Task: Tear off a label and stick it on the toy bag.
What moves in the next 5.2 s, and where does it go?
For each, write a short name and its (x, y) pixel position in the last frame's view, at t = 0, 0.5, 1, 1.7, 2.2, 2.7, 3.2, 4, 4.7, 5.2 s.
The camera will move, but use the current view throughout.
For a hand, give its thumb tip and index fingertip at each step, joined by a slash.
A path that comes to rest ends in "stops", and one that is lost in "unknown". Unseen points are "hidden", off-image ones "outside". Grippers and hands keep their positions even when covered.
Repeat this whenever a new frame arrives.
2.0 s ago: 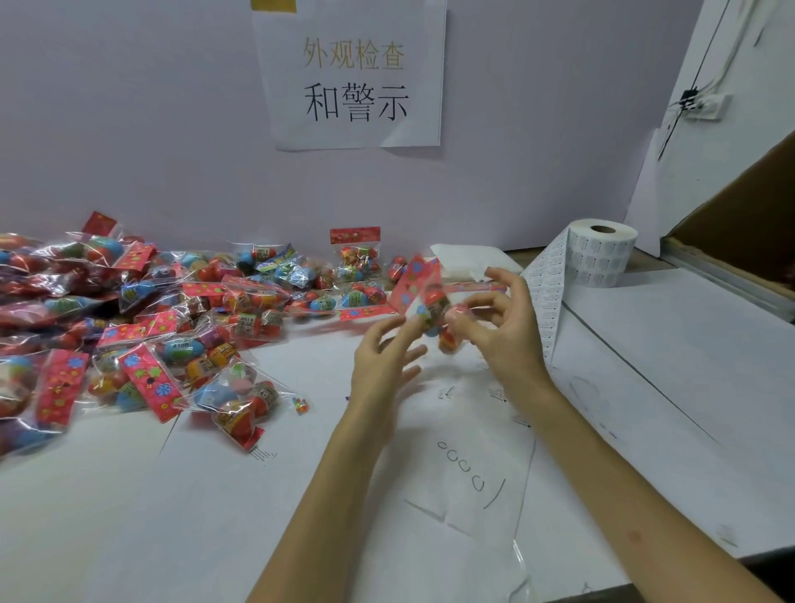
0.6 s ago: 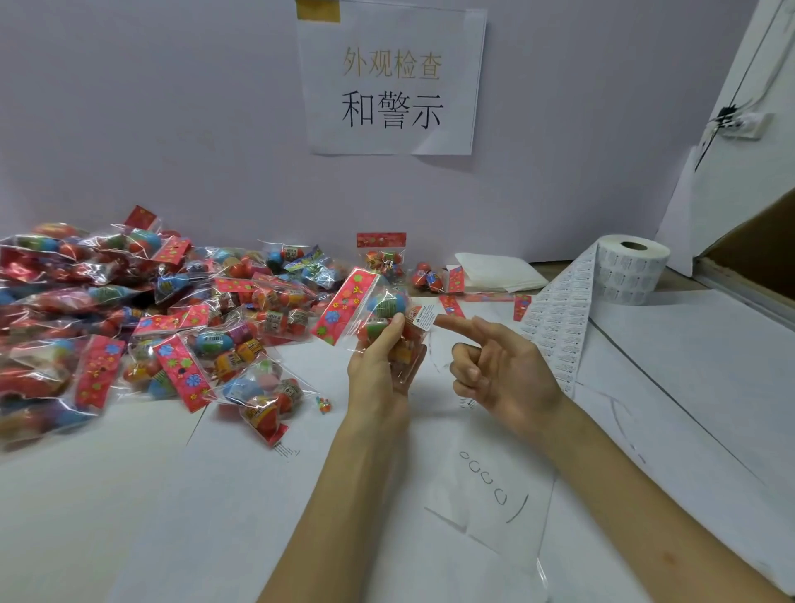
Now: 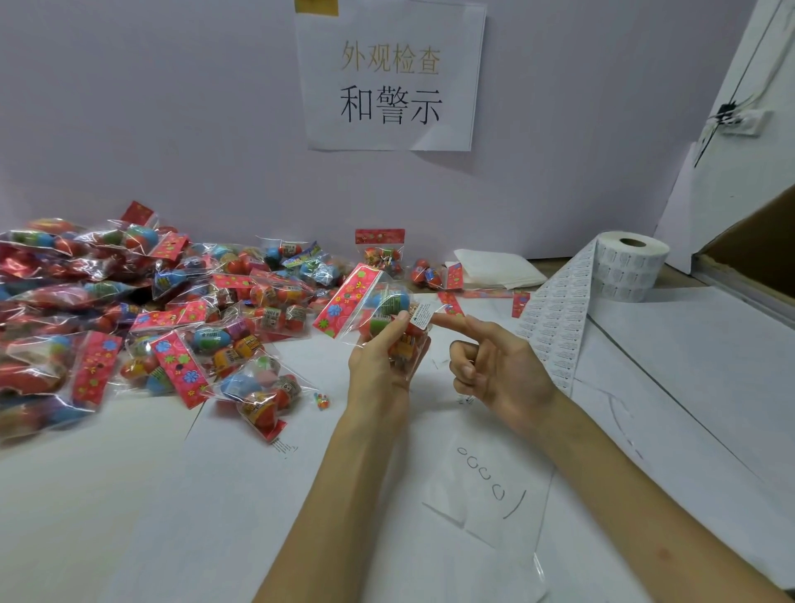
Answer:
clear bag of toy eggs with red header: (376, 315) (377, 314) (372, 314) (408, 305) (420, 311) (422, 315) (413, 314) (426, 317) stops
small white label: (422, 317) (423, 316) (416, 317) (453, 327) (462, 335) (464, 334) (453, 331) (467, 344) (458, 350) (461, 349)
left hand: (407, 316)/(406, 312) (411, 318)/(407, 312) (410, 320)/(397, 312) (450, 330)/(438, 320) (455, 338)/(449, 322) (453, 336)/(449, 326) (444, 330)/(444, 322) (473, 357)/(459, 338) (454, 342)/(442, 328) (456, 343)/(443, 329)
right hand: (462, 322)/(425, 318) (462, 323)/(424, 317) (457, 324)/(419, 318) (450, 325)/(449, 311) (465, 321)/(464, 332) (469, 316)/(467, 334) (463, 327)/(456, 326) (468, 326)/(475, 344) (456, 336)/(463, 345) (460, 330)/(468, 345)

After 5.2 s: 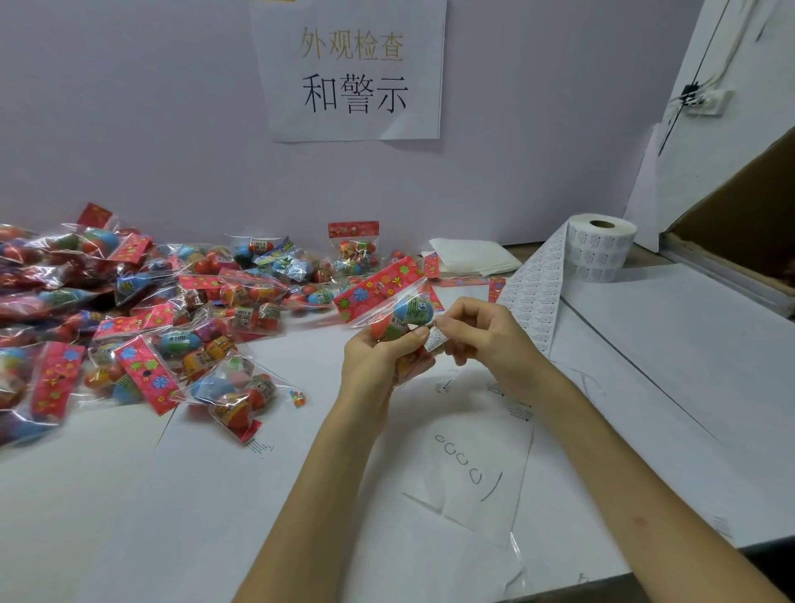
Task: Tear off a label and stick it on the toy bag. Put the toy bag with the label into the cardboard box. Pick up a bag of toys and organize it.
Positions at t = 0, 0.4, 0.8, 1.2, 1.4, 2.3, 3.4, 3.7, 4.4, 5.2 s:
clear bag of toy eggs with red header: (396, 310) (389, 310) (389, 309) (394, 308) (397, 307) (424, 334) (447, 326) (454, 343) hidden hidden
small white label: (435, 338) (429, 330) (429, 328) (434, 326) (432, 331) (456, 364) (426, 365) (424, 371) hidden hidden
left hand: (429, 332)/(417, 319) (419, 325)/(413, 315) (419, 321)/(412, 313) (438, 334)/(421, 316) (438, 337)/(423, 317) (427, 324)/(440, 329) (422, 322)/(415, 316) (418, 324)/(420, 321) (406, 325)/(409, 323) (390, 338)/(399, 329)
right hand: (432, 319)/(441, 333) (434, 320)/(432, 328) (434, 320)/(430, 326) (439, 316)/(438, 324) (435, 316)/(437, 321) (440, 308)/(433, 312) (475, 322)/(460, 299) (471, 329)/(468, 329) (578, 296)/(566, 294) (373, 312)/(357, 278)

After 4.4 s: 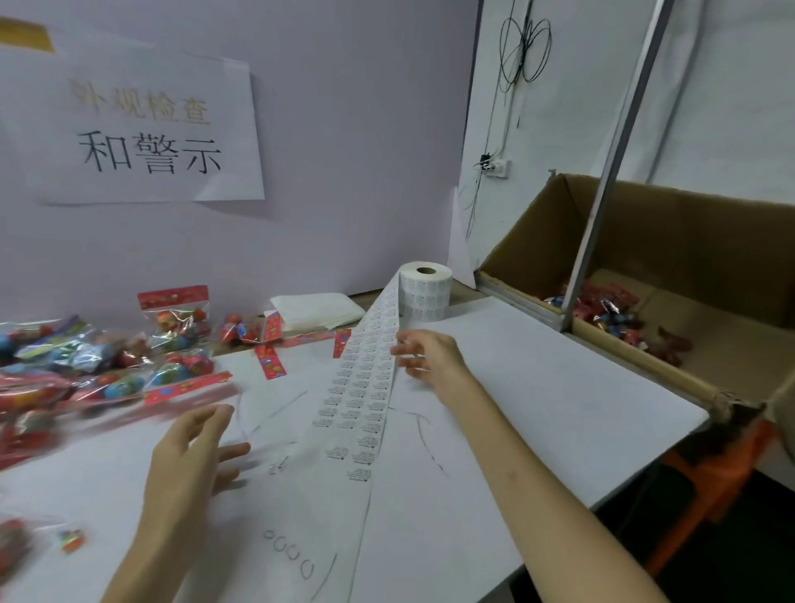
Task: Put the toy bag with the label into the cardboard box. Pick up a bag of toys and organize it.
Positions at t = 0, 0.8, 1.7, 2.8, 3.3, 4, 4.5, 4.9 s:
clear bag of toy eggs with red header: (183, 377) (183, 377) (269, 384) (257, 396) (250, 413) (251, 427) (282, 387) (201, 398)
left hand: (227, 406)/(233, 402) (207, 425)/(219, 412) (217, 394)/(223, 400) (258, 419)/(252, 407) (234, 406)/(240, 417) (235, 413)/(244, 414) (243, 394)/(220, 384) (222, 414)/(211, 402)
right hand: (406, 341)/(396, 341) (198, 392)/(175, 355) (273, 371)/(271, 376) (268, 379)/(256, 386) (260, 396)/(251, 398) (248, 410)/(254, 412) (272, 366)/(283, 378) (278, 392)/(262, 384)

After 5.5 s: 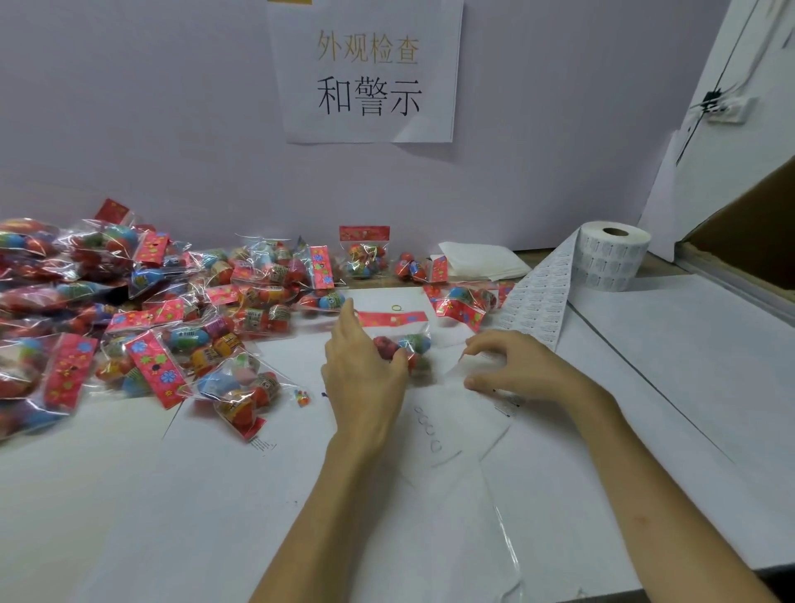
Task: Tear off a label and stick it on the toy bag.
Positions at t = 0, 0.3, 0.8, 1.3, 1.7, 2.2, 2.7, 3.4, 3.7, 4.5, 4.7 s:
white label strip trailing from roll: (527, 324) (533, 323) (507, 383) (491, 386) (489, 388) (489, 379) (488, 379) (512, 374) stops
small white label: hidden hidden hidden hidden hidden (473, 361) (471, 362) (465, 319) (450, 329) (463, 294) (456, 307)
left hand: (404, 344)/(351, 296) (459, 355)/(445, 325) (456, 390)/(456, 337) (442, 388)/(453, 336) (446, 393)/(463, 331) (443, 375)/(464, 342) (439, 364)/(457, 345) (434, 315)/(444, 319) (448, 339)/(449, 330) (378, 332)/(356, 307) (392, 345)/(356, 326)
right hand: (464, 382)/(460, 355) (461, 365)/(461, 356) (462, 353)/(452, 339) (471, 372)/(464, 355) (468, 362)/(463, 353) (466, 358)/(464, 342) (478, 352)/(464, 352) (518, 272)/(465, 306) (492, 287)/(448, 310) (479, 301)/(468, 300) (460, 327)/(455, 311)

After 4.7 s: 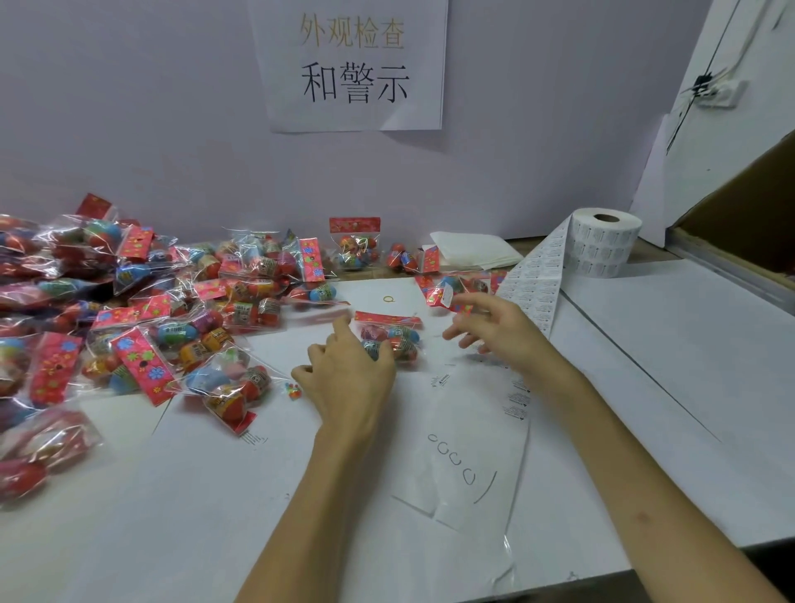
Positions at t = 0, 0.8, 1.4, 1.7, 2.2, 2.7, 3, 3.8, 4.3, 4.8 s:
clear bag of toy eggs with red header: (390, 337) (371, 316) (350, 302) (350, 302) (351, 299) (338, 299) (340, 297) (384, 301) (390, 302) (380, 300)
small white label: (447, 296) (436, 273) (403, 303) (402, 302) (401, 303) (395, 307) (393, 307) (431, 324) (441, 322) (432, 317)
left hand: (383, 336)/(347, 318) (404, 317)/(396, 311) (378, 300)/(386, 298) (394, 305)/(387, 300) (392, 310)/(385, 304) (386, 313)/(376, 310) (383, 311)/(372, 305) (421, 324)/(409, 306) (429, 323)/(419, 309) (420, 317)/(416, 307)
right hand: (451, 317)/(446, 301) (469, 278)/(435, 282) (440, 298)/(404, 309) (441, 300)/(403, 307) (439, 305)/(401, 308) (427, 315)/(398, 314) (463, 314)/(452, 320) (435, 311)/(453, 304) (444, 308)/(442, 309) (434, 310)/(432, 297)

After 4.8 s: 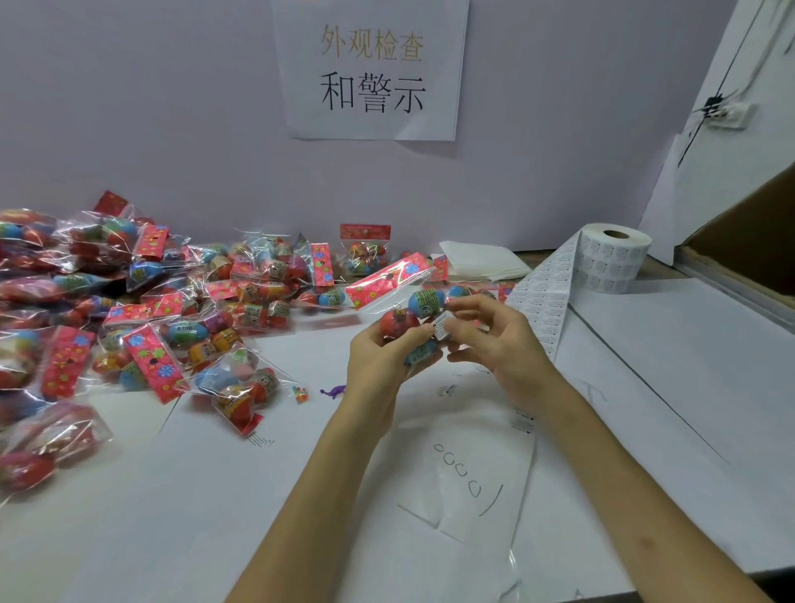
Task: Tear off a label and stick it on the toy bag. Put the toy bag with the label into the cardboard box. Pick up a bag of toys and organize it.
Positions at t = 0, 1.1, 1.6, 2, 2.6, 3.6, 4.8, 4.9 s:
clear bag of toy eggs with red header: (406, 310) (411, 312) (417, 314) (420, 316) (460, 354) hidden hidden hidden
small white label: (442, 326) (444, 331) (449, 336) (452, 337) (474, 386) hidden hidden hidden
clear bag of toy eggs with red header: (462, 293) (462, 293) (462, 293) (462, 293) (462, 293) (462, 293) (430, 324) (434, 324)
left hand: (430, 326)/(426, 316) (432, 327)/(428, 319) (439, 336)/(430, 322) (439, 339)/(431, 325) (415, 319)/(418, 325) (425, 350)/(434, 348) (431, 329)/(418, 316) (435, 336)/(419, 315)
right hand: (444, 319)/(443, 306) (445, 320)/(445, 315) (447, 324)/(448, 323) (464, 302)/(450, 314) (475, 335)/(476, 340) (493, 294)/(498, 276) (443, 312)/(441, 311) (453, 305)/(446, 304)

